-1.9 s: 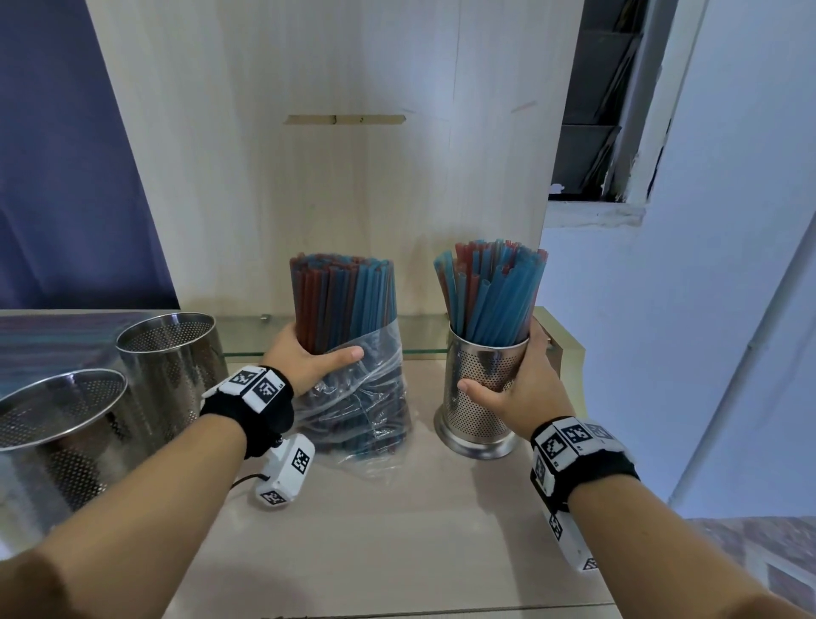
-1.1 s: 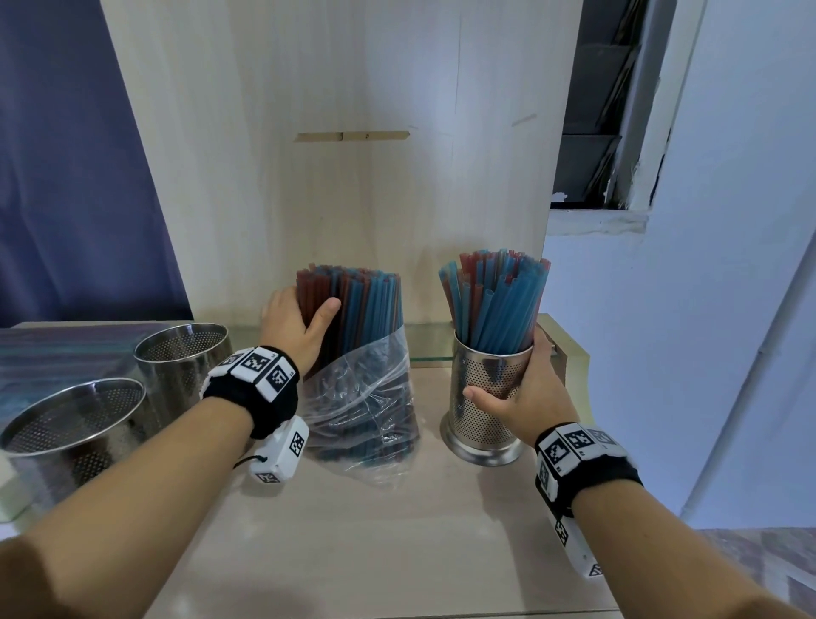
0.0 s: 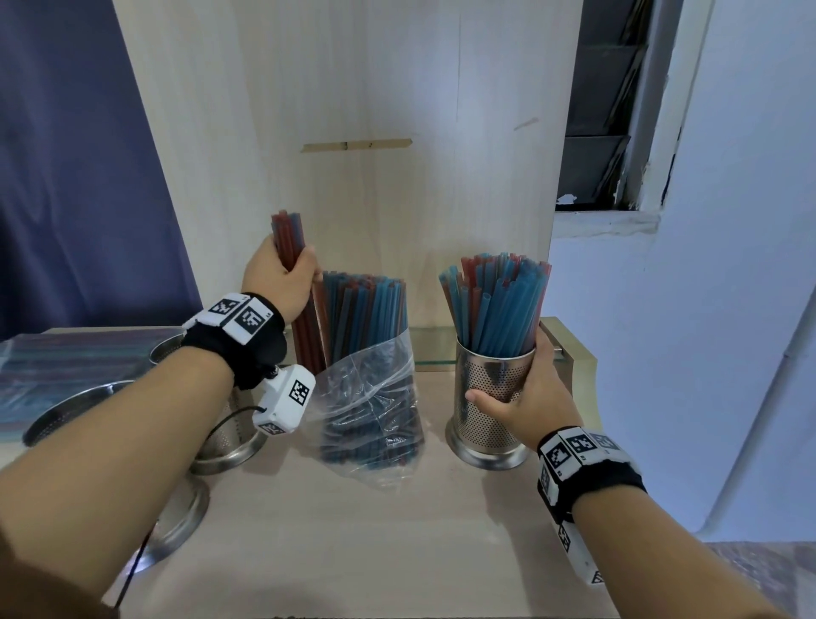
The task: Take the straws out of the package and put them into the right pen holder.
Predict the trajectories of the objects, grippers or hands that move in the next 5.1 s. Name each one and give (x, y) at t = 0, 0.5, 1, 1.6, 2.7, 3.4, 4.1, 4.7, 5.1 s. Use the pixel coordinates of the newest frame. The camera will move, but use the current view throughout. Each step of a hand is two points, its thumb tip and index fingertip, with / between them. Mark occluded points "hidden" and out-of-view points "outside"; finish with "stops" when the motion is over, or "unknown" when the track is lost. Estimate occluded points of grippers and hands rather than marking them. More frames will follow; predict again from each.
clear plastic bag of straws: (366, 387) (366, 387) (366, 387) (366, 387) (366, 387) (366, 387) (366, 387) (381, 386) (384, 387)
bunch of mostly red straws: (298, 294) (234, 187) (411, 228) (443, 253) hidden hidden hidden hidden hidden
left hand: (306, 243)/(307, 254) (211, 104)/(214, 113) (396, 147)/(399, 158) (433, 183)/(430, 193) (537, 322)/(456, 248) (538, 335)/(480, 276) (457, 300)/(385, 244) (403, 357)/(358, 316) (398, 381)/(355, 326)

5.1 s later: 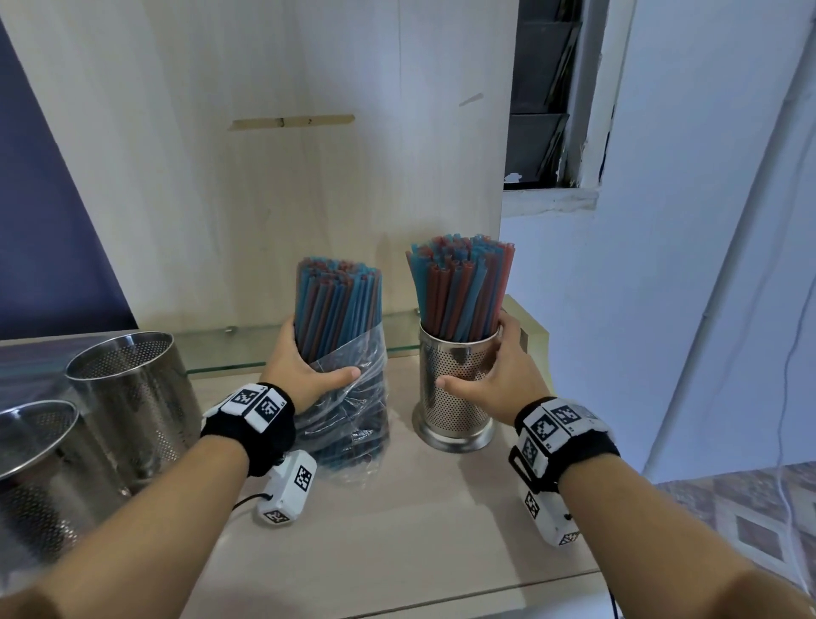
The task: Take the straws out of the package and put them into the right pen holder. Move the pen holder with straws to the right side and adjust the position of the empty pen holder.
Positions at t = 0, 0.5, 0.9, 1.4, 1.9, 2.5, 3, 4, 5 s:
clear plastic bag of straws: (343, 380) (342, 377) (380, 364) (423, 365) (417, 370) (407, 363) stops
perforated steel pen holder: (455, 385) (493, 380) (495, 378) (500, 380) (499, 380) (509, 365) stops
perforated steel pen holder: (135, 406) (135, 406) (135, 406) (135, 406) (135, 406) (135, 406) (134, 410) (260, 465) (315, 441)
perforated steel pen holder: (45, 482) (45, 482) (45, 482) (45, 482) (45, 482) (45, 482) (30, 517) (91, 473) (121, 418)
left hand: (358, 372)/(308, 318) (358, 373)/(307, 321) (397, 349)/(334, 293) (440, 351)/(372, 310) (415, 352)/(349, 305) (63, 415)/outside (76, 446)/outside (135, 434)/(47, 380) (355, 420)/(301, 334)
right hand: (440, 382)/(485, 310) (479, 374)/(523, 315) (480, 372)/(525, 310) (478, 371)/(525, 311) (483, 372)/(554, 311) (246, 458)/(257, 468) (121, 387)/(176, 332) (243, 442)/(313, 356) (375, 410)/(384, 337)

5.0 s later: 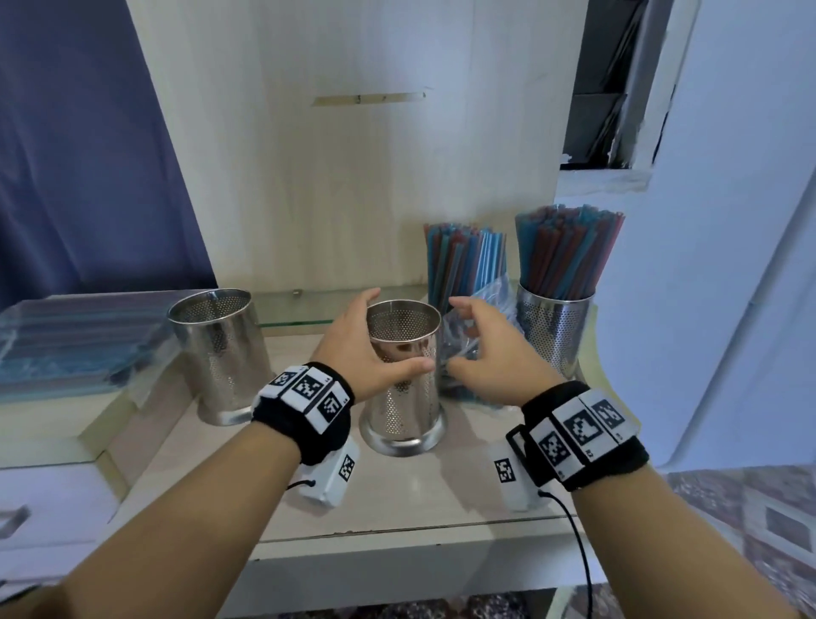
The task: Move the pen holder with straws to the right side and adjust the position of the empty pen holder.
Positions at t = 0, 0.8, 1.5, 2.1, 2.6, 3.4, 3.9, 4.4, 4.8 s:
clear plastic bag of straws: (469, 313) (467, 327) (460, 319) (465, 330) (485, 376) (500, 367) (499, 350) (497, 374) (497, 374)
perforated steel pen holder: (403, 375) (390, 348) (394, 339) stops
left hand: (429, 365)/(378, 291) (414, 341)/(359, 291) (416, 347)/(357, 290) (443, 354)/(376, 299) (480, 357)/(438, 353) (479, 357)/(466, 316) (546, 370)/(490, 303) (484, 356)/(471, 353) (473, 340)/(432, 296)
right hand: (446, 359)/(452, 297) (477, 314)/(491, 306) (444, 306)/(510, 261) (481, 313)/(492, 325) (531, 312)/(527, 325) (533, 340)/(554, 331) (565, 327)/(548, 312) (503, 357)/(530, 282) (476, 369)/(502, 301)

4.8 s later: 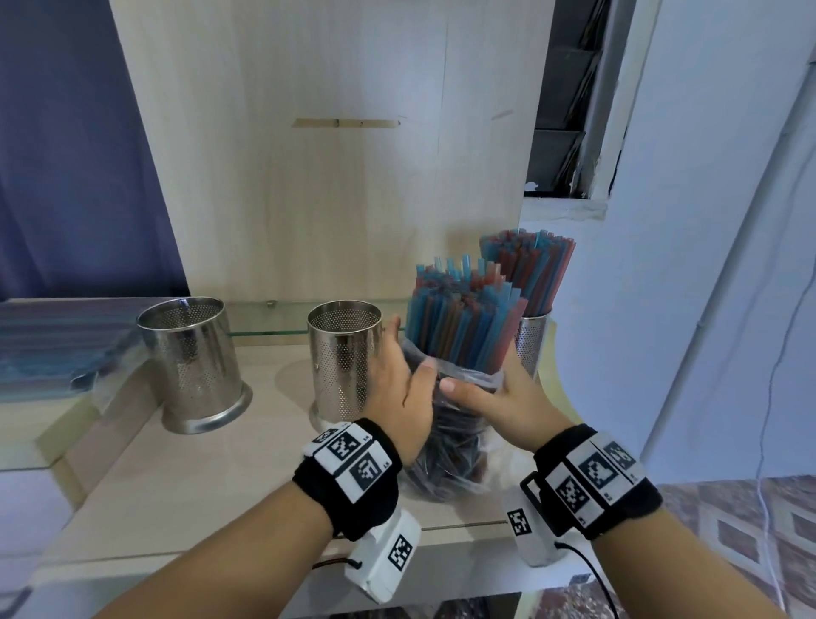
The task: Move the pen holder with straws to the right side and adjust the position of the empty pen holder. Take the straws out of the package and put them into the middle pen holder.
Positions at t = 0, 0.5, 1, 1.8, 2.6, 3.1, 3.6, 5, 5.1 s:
clear plastic bag of straws: (455, 383) (405, 401) (267, 380) (336, 347) (335, 349) (330, 360) (335, 359) (340, 363) (340, 363)
perforated steel pen holder: (344, 361) (344, 361) (340, 370) (421, 359) (398, 359) stops
left hand: (433, 350)/(398, 309) (423, 415)/(397, 363) (280, 388)/(228, 301) (347, 350)/(274, 288) (341, 333)/(271, 289) (306, 341)/(263, 287) (350, 349)/(296, 310) stops
right hand: (434, 377)/(462, 315) (449, 381)/(415, 319) (324, 348)/(366, 283) (420, 341)/(449, 303) (378, 340)/(425, 271) (326, 330)/(360, 270) (336, 328)/(358, 273) (390, 187)/(392, 203) (383, 193)/(386, 201)

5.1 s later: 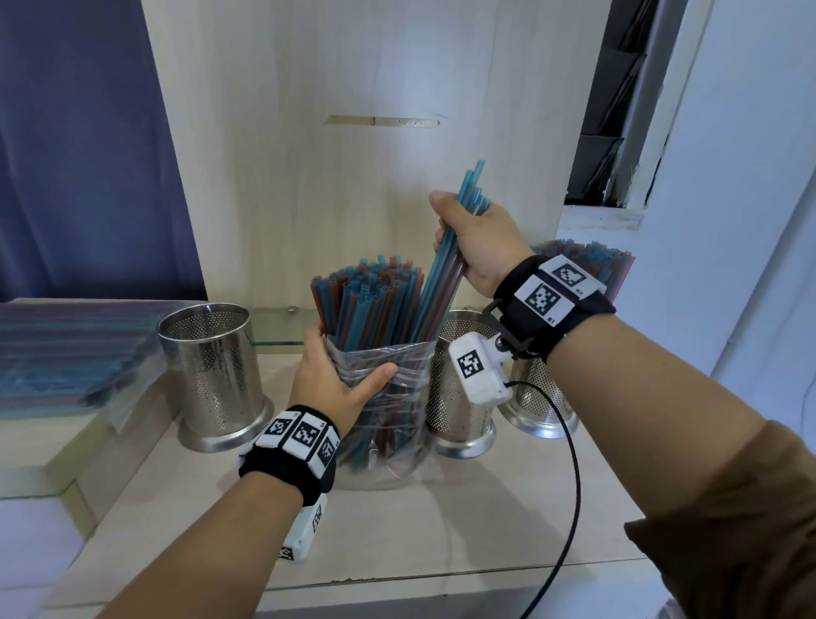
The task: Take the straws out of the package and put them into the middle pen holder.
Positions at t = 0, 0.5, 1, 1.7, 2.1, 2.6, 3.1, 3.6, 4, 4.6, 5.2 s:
clear plastic bag of straws: (377, 382) (376, 380) (386, 383) (389, 372) (393, 373) (418, 372) (430, 345) (418, 349) (426, 345) (418, 342) (440, 341)
perforated steel pen holder: (459, 389) (459, 389) (459, 389) (459, 389) (471, 382) (474, 375) (482, 371) stops
small bunch of blue and red straws: (447, 264) (511, 206) (490, 285) (461, 306) stops
left hand: (391, 361)/(336, 322) (386, 357)/(337, 329) (383, 357)/(334, 330) (381, 357)/(337, 331) (382, 356)/(335, 330) (384, 360)/(332, 320) (399, 335)/(338, 296) (360, 323)/(317, 299) (404, 323)/(355, 319) (382, 305)/(326, 337) (359, 278)/(329, 275)
right hand: (432, 197)/(437, 207) (540, 102)/(539, 128) (478, 220)/(484, 221) (448, 298)/(460, 303) (464, 350)/(484, 305) (444, 380)/(487, 308) (450, 377)/(496, 306) stops

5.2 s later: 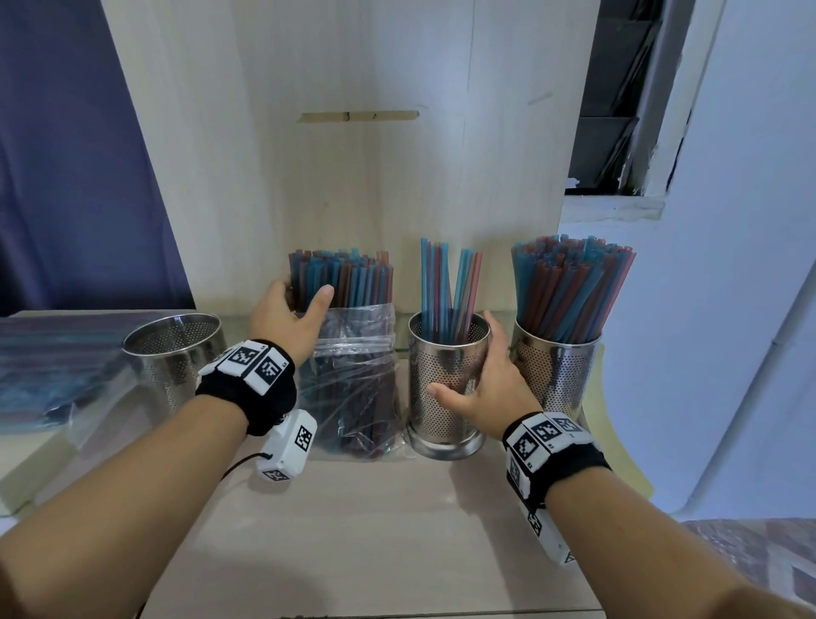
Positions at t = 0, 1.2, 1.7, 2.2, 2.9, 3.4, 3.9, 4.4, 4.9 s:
perforated steel pen holder: (446, 384) (446, 386) (446, 386) (446, 384) (445, 388) (441, 395) (440, 398) stops
bunch of mostly blue straws: hidden (286, 260) (233, 139) (328, 317) (340, 355) (351, 197) (391, 232) (438, 309) (445, 310)
left hand: (330, 285)/(303, 282) (293, 197)/(294, 209) outside/(220, 46) (348, 229)/(346, 252) (366, 319)/(372, 333) (361, 137)/(371, 167) (404, 184)/(403, 207) (469, 298)/(403, 229) (448, 242)/(419, 243)
right hand: (429, 389)/(483, 309) (430, 388)/(484, 309) (429, 388)/(483, 309) (430, 388)/(483, 309) (428, 394)/(481, 313) (424, 401)/(474, 317) (425, 401)/(471, 314) (424, 397)/(469, 313) (422, 399)/(467, 320)

